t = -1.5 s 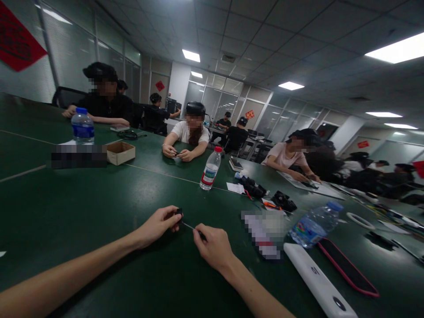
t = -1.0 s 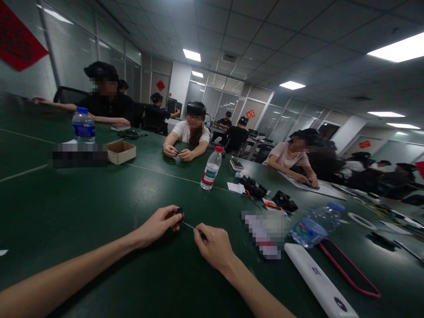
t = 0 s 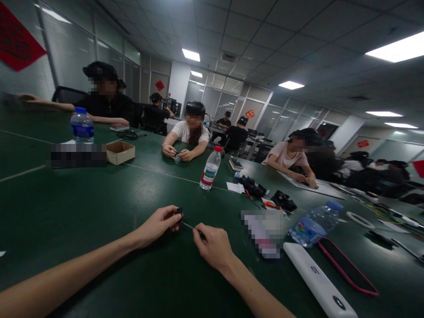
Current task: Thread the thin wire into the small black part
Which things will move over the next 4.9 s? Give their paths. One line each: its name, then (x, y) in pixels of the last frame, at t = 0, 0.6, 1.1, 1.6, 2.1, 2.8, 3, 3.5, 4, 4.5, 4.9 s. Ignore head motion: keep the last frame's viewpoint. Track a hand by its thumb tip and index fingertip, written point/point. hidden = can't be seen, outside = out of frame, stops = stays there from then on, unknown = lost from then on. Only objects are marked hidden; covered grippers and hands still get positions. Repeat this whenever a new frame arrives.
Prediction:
thin metal tool with black handle: (195, 230) (195, 230) (195, 229) (195, 230) (195, 230) (194, 228) (194, 229) (205, 219) (196, 228) stops
right hand: (195, 230)/(195, 236) (195, 231)/(195, 236) (196, 230)/(196, 236) (196, 231)/(195, 237) (196, 231)/(195, 236) (195, 230)/(196, 237) (195, 230)/(196, 236) (204, 219)/(201, 227) (196, 229)/(197, 233) (196, 229)/(199, 228) (196, 229)/(201, 227)

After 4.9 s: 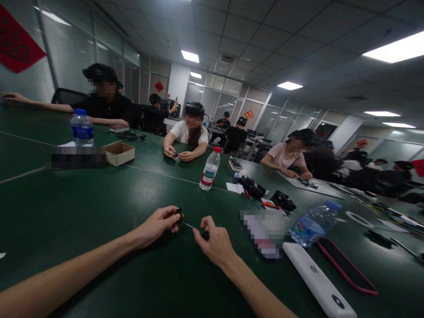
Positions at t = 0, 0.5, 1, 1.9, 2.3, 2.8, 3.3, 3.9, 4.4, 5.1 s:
left hand: (181, 215)/(184, 216) (182, 215)/(184, 216) (182, 215)/(184, 216) (182, 215)/(184, 217) (182, 215)/(184, 216) (182, 216)/(184, 217) (182, 216)/(183, 218) (186, 227)/(186, 230) (183, 217)/(184, 220) (183, 222)/(186, 225)
right hand: (196, 229)/(200, 227) (196, 229)/(199, 228) (198, 227)/(198, 232) (196, 229)/(198, 235) (195, 230)/(196, 234) (194, 231)/(195, 236) (195, 230)/(196, 236) (201, 222)/(200, 228) stops

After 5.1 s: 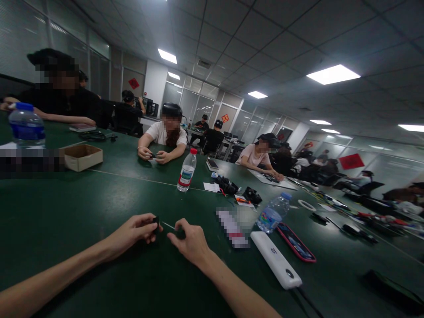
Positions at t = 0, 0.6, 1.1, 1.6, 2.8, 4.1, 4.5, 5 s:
small black part: (156, 223) (151, 226) (152, 229) (152, 230) (152, 216) stops
thin metal tool with black handle: (175, 229) (166, 242) (168, 240) (168, 241) (174, 234) (172, 230) stops
left hand: (157, 224)/(161, 227) (152, 223)/(161, 222) (154, 224)/(164, 221) (154, 225)/(164, 219) (153, 214)/(158, 215) (155, 217)/(159, 215) (155, 216)/(159, 209) (154, 217)/(160, 213)
right hand: (171, 235)/(174, 228) (169, 244)/(163, 218) (169, 242)/(165, 216) (170, 244)/(166, 217) (170, 236)/(171, 218) (170, 231)/(170, 234) stops

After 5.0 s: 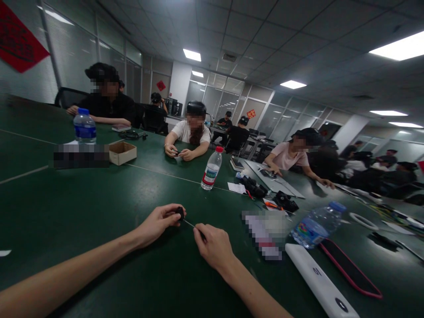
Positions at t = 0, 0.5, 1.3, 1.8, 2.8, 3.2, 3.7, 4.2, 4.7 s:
small black part: (180, 213) (178, 214) (184, 223) (179, 215) (180, 215) (180, 217) (180, 215) stops
thin metal tool with black handle: (195, 227) (196, 230) (209, 217) (197, 229) (196, 230) (197, 231) (197, 230) (194, 225) (196, 226)
left hand: (181, 215)/(186, 212) (182, 218)/(187, 212) (187, 226)/(191, 226) (182, 212)/(186, 212) (180, 214)/(184, 205) (182, 214)/(186, 206) (181, 212)/(185, 205) (180, 207)/(183, 201) (183, 211)/(187, 208)
right hand: (196, 230)/(196, 234) (196, 231)/(195, 235) (206, 219)/(202, 225) (197, 230)/(196, 233) (199, 233)/(196, 233) (199, 233)/(196, 233) (199, 233)/(196, 228) (196, 229)/(193, 223) (199, 228)/(196, 223)

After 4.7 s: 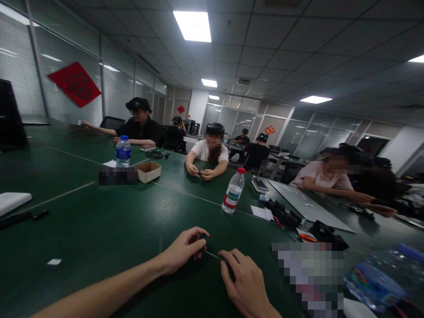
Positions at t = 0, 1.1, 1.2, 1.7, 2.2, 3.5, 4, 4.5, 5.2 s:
small black part: (200, 241) (198, 242) (198, 242) (196, 245) (196, 251) (201, 252) (201, 247) stops
thin metal tool with black handle: (220, 258) (215, 260) (214, 261) (215, 265) (216, 267) (216, 263) stops
left hand: (207, 239)/(210, 235) (205, 235)/(205, 236) (205, 236)/(203, 236) (206, 240)/(201, 239) (205, 240)/(202, 241) (205, 237)/(206, 252) stops
right hand: (223, 262)/(220, 255) (218, 269)/(212, 258) (218, 270)/(213, 258) (218, 273)/(213, 260) (218, 272)/(214, 264) (219, 265)/(217, 263) (221, 268)/(217, 259) (220, 269)/(214, 254) (220, 269)/(215, 263)

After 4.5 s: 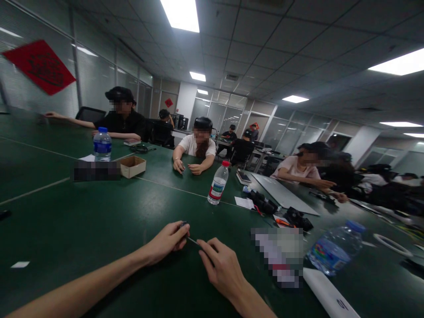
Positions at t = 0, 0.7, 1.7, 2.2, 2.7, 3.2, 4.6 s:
thin metal tool with black handle: (199, 246) (200, 248) (200, 250) (201, 250) (199, 250) (202, 249) (198, 255)
right hand: (203, 252)/(197, 240) (202, 253)/(198, 248) (202, 253)/(199, 250) (201, 254)/(200, 252) (199, 256)/(200, 251) (200, 253)/(203, 252) (201, 255)/(201, 256)

